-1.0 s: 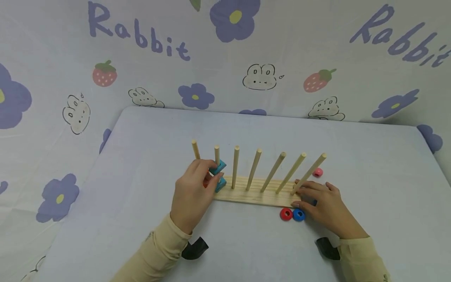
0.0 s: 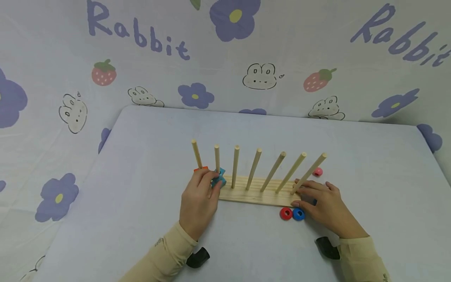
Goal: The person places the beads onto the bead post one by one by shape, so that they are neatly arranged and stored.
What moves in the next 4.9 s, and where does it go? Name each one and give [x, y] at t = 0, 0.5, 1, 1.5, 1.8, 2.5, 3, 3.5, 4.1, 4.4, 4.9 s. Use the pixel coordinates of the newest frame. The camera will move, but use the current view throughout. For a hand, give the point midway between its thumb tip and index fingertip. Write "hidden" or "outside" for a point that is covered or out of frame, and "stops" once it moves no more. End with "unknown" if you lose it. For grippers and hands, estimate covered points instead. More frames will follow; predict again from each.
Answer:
blue disc bead: hidden hidden [317, 202] [317, 202] [317, 202] [320, 202] [319, 202] [323, 179] [332, 149] [299, 139] [242, 145]
left hand: [224, 176] [225, 181] [223, 182] [202, 196] [208, 184] [212, 182] stops
right hand: [292, 193] [293, 193] [293, 193] [293, 193] [300, 191] [314, 198] [313, 195] [315, 177] [320, 149] [290, 140] [243, 147]

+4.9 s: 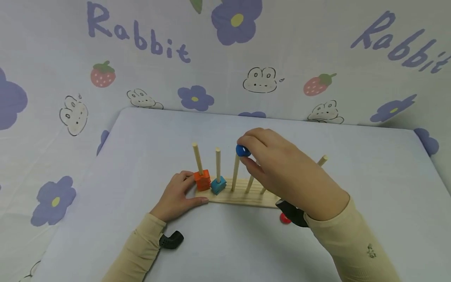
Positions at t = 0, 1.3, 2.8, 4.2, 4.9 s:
blue disc bead: [243, 150] hidden [232, 189] stops
blue disc bead: [299, 218] [299, 218] hidden [300, 217] [295, 197]
right hand: [244, 151] [232, 166] [264, 200] [295, 209] [290, 192]

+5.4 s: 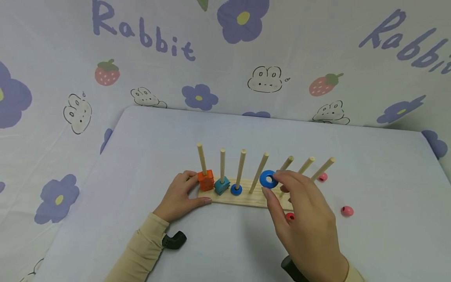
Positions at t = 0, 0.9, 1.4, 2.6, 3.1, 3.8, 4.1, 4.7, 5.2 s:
blue disc bead: [268, 179] [243, 150] [239, 164] [234, 185] stops
red disc bead: [290, 217] [290, 217] [290, 217] [290, 217] [288, 217] [286, 218] [284, 218] [268, 183] [250, 159]
right hand: [269, 179] [246, 154] [243, 169] [239, 189] [273, 199] [285, 213] [283, 212] [268, 183] [253, 161]

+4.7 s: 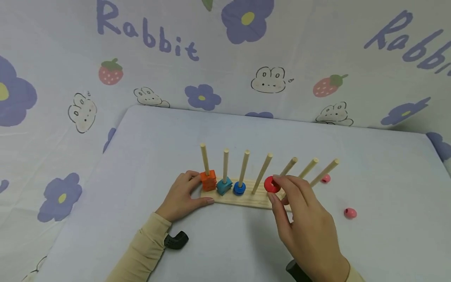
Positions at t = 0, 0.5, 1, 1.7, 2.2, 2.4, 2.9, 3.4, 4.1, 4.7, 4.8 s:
red disc bead: [272, 184] [255, 160] [246, 152] [242, 168] [239, 182] stops
pink round bead: [350, 213] [350, 213] [350, 213] [350, 213] [350, 213] [350, 213] [350, 213] [350, 213] [351, 213] [367, 193] [373, 185]
right hand: [272, 184] [257, 162] [248, 155] [246, 171] [244, 184] [244, 186] [246, 186] [307, 200] [342, 208] [356, 186] [360, 176]

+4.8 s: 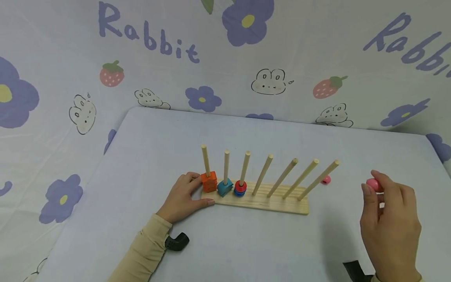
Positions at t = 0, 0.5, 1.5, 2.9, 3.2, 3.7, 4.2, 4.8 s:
pink round bead: [373, 186] [328, 163] [269, 160] [254, 193] stops
right hand: [360, 177] [323, 160] [269, 163] [256, 194] [258, 194] [300, 195] [318, 179] [315, 178]

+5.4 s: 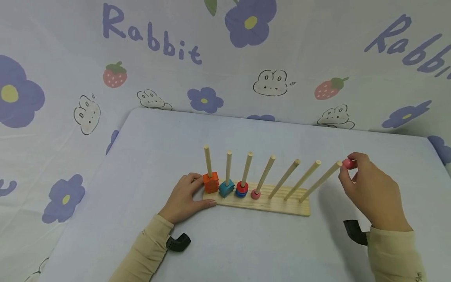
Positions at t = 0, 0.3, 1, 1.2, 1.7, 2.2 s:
pink round bead: [349, 164] [362, 147] [299, 147] [279, 154] [272, 158] [266, 168]
right hand: [339, 161] [354, 146] [296, 148] [278, 154] [271, 157] [267, 171]

